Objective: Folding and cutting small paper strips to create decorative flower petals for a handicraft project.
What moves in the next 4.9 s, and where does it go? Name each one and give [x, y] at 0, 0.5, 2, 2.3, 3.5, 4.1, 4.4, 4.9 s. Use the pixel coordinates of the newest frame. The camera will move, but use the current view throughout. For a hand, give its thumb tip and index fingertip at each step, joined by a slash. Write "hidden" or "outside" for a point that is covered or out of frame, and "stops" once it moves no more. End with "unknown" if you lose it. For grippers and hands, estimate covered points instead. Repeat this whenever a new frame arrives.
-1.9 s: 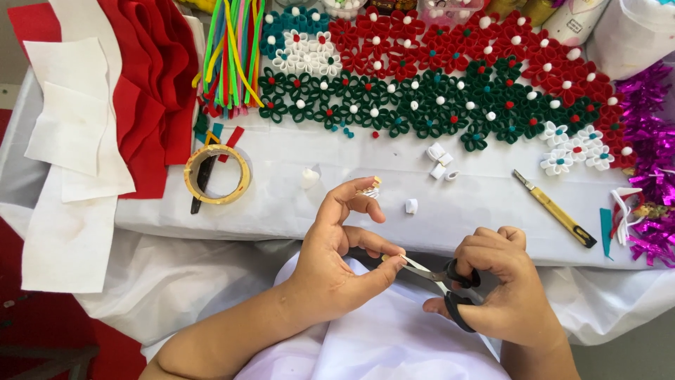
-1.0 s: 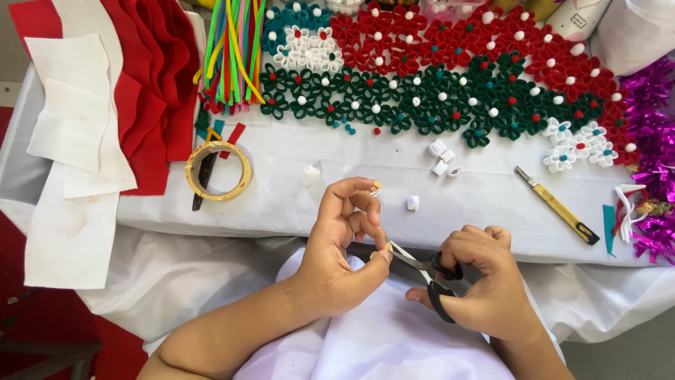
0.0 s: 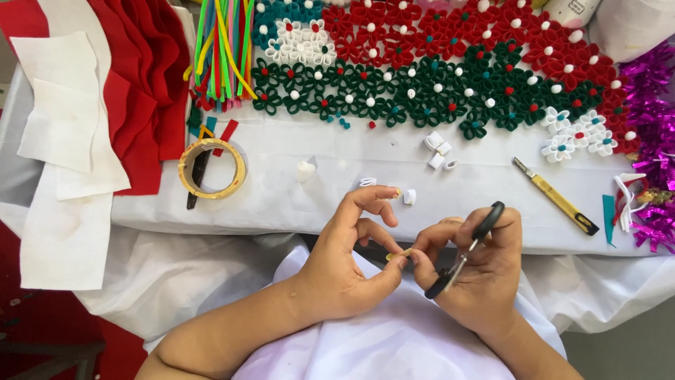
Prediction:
black-handled scissors: [464, 254] [475, 263] [422, 262] [425, 263] [436, 257] [435, 270] [447, 290] [433, 276]
short yellow tape strip: [399, 254] [400, 255] [386, 232] [387, 234] [374, 240] [356, 312] [352, 316] [382, 249]
left hand: [401, 263]/[397, 195] [378, 265]/[393, 198] [385, 238]/[353, 181] [385, 242]/[357, 184] [380, 240]/[355, 178] [379, 331]/[423, 216] [371, 338]/[437, 251] [390, 252]/[375, 168]
right hand: [412, 258]/[470, 237] [419, 255]/[478, 239] [402, 285]/[447, 271] [402, 288]/[457, 274] [411, 275]/[469, 271] [409, 287]/[467, 277] [449, 323]/[453, 310] [411, 308]/[463, 282]

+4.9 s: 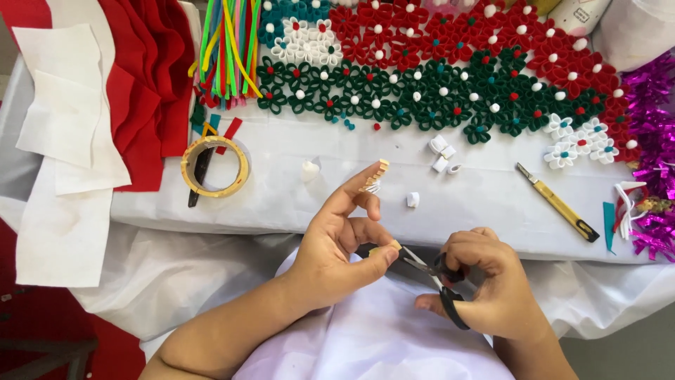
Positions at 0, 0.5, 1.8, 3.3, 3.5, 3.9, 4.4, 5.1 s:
black-handled scissors: [436, 277] [433, 272] [447, 265] [463, 285] [469, 265] [433, 263] stops
left hand: [394, 251]/[381, 167] [397, 253]/[380, 172] [394, 254]/[373, 170] [400, 293]/[394, 178] [390, 250]/[358, 157] [392, 246]/[353, 161] [390, 245]/[356, 172] [387, 243]/[350, 177]
right hand: [413, 308]/[465, 282] [409, 300]/[466, 280] [417, 279]/[478, 278] [435, 307]/[454, 293] [432, 285]/[456, 262] [412, 284]/[463, 271] stops

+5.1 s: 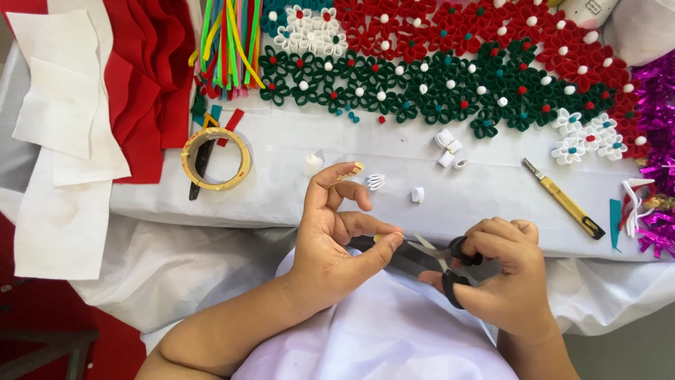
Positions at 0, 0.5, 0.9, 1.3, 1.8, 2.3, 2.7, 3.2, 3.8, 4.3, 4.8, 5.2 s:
black-handled scissors: [444, 260] [440, 265] [441, 266] [443, 263] [455, 265] [443, 273] [452, 288] [455, 301] [484, 231] [481, 211] [497, 201] [497, 201]
short yellow tape strip: [386, 236] [389, 242] [389, 242] [388, 239] [381, 321] [377, 329] [377, 328] [377, 324] [393, 230] [275, 164] [283, 159] [275, 153]
left hand: [395, 239]/[358, 171] [398, 247]/[366, 180] [400, 247]/[363, 184] [397, 244]/[363, 183] [389, 348]/[434, 213] [379, 358]/[442, 230] [375, 360]/[447, 241] [374, 350]/[437, 219] [387, 242]/[358, 152] [278, 184]/[236, 120] [273, 163]/[229, 107] [264, 158]/[231, 109]
right hand: [419, 283]/[471, 269] [410, 280]/[465, 271] [412, 277]/[462, 273] [414, 274]/[466, 273] [425, 275]/[475, 276] [433, 282]/[471, 280] [450, 317]/[471, 300] [463, 339]/[476, 302] [477, 257]/[500, 197] [486, 233]/[508, 208] [498, 228]/[520, 210] [465, 217]/[483, 204]

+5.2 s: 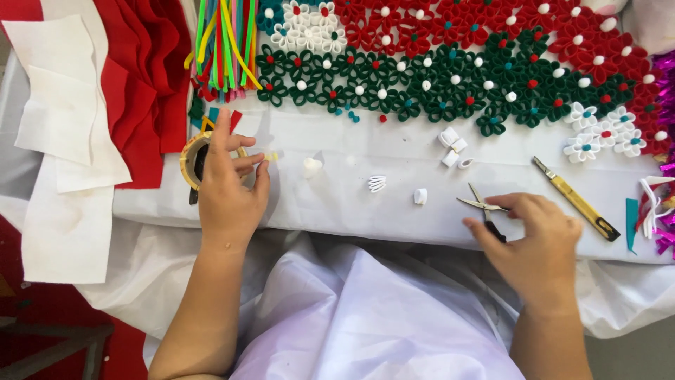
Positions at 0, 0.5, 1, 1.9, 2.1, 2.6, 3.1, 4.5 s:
short yellow tape strip: [271, 157] [261, 160] [249, 162] stops
cluster of folded white petals: [377, 184] [377, 184] [377, 184] [377, 184] [378, 184] [413, 246] [415, 261] [395, 238]
left hand: [261, 162]/[224, 114] [278, 165]/[205, 115] [351, 275]/[374, 207] [381, 207]/[381, 149] [380, 193]/[380, 136] [420, 265]/[406, 164] [424, 279]/[409, 173] [405, 251]/[376, 166]
right hand: [469, 219]/[488, 206] [433, 226]/[448, 216] [414, 233]/[419, 230] [463, 222]/[463, 223] [463, 226]/[466, 225] [443, 252]/[443, 253] [433, 269]/[438, 270] [428, 209]/[427, 199]

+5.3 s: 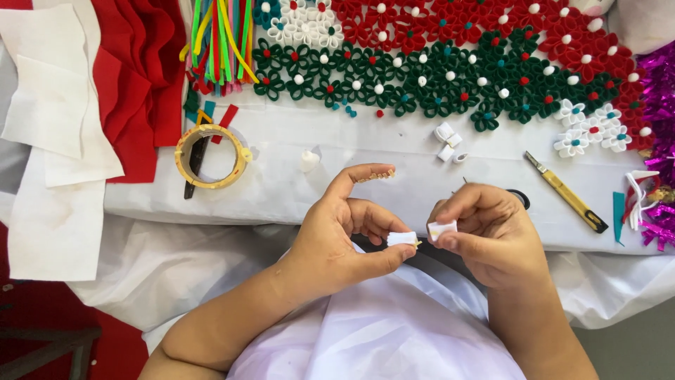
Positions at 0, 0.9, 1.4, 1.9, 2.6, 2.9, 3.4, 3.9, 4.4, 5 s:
cluster of folded white petals: [402, 240] [400, 244] [396, 244] [403, 249] [407, 240] [411, 245] [417, 254] [413, 248] [414, 255] [396, 247]
white petal loop: [442, 229] [426, 243] [417, 246] [429, 248] [420, 253] [413, 258] [418, 260] [420, 252] [427, 256] hidden
left hand: [412, 254]/[393, 175] [411, 256]/[394, 177] [406, 256]/[392, 173] [414, 257]/[377, 185] [407, 258]/[370, 199] [416, 293]/[382, 209] [410, 271]/[389, 182] [403, 257]/[363, 162] [405, 262]/[376, 177] [404, 267]/[382, 196]
right hand: [441, 240]/[445, 222] [423, 250]/[436, 238] [415, 253]/[430, 251] [431, 256]/[443, 259] [429, 260]/[435, 258] [424, 254]/[438, 254] [424, 264]/[453, 254] [438, 265]/[450, 252] [426, 268]/[446, 239] [414, 254]/[427, 248]

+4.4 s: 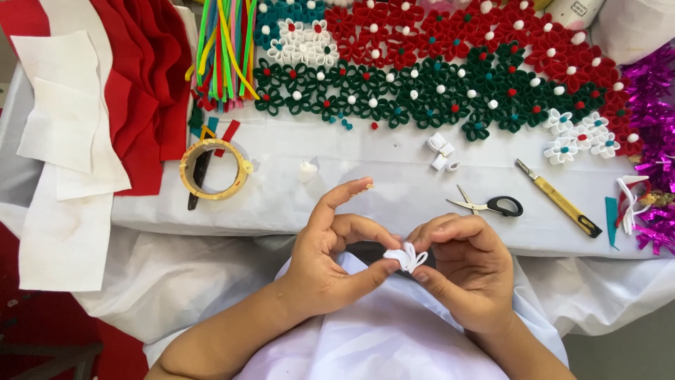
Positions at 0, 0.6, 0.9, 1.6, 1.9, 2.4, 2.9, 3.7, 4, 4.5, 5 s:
cluster of folded white petals: [405, 258] [389, 251] [388, 255] [394, 274] [399, 284] [394, 272] [383, 262] [381, 261] [383, 257] [380, 250] [374, 252]
left hand: [396, 265]/[367, 184] [395, 270]/[373, 201] [395, 267]/[367, 205] [401, 285]/[379, 218] [404, 296]/[390, 222] [401, 282]/[380, 213] [390, 269]/[361, 225] [384, 273]/[352, 232] [385, 269]/[337, 199] [383, 257]/[339, 178] [376, 260]/[318, 186]
right hand: [418, 270]/[435, 241] [407, 257]/[418, 252] [409, 257]/[417, 249] [426, 239]/[419, 227] [406, 226]/[403, 220] [421, 246]/[422, 252] [402, 263]/[403, 266] [392, 255]/[401, 260] [394, 261]/[419, 249] [400, 256]/[406, 253] [388, 263]/[419, 278]

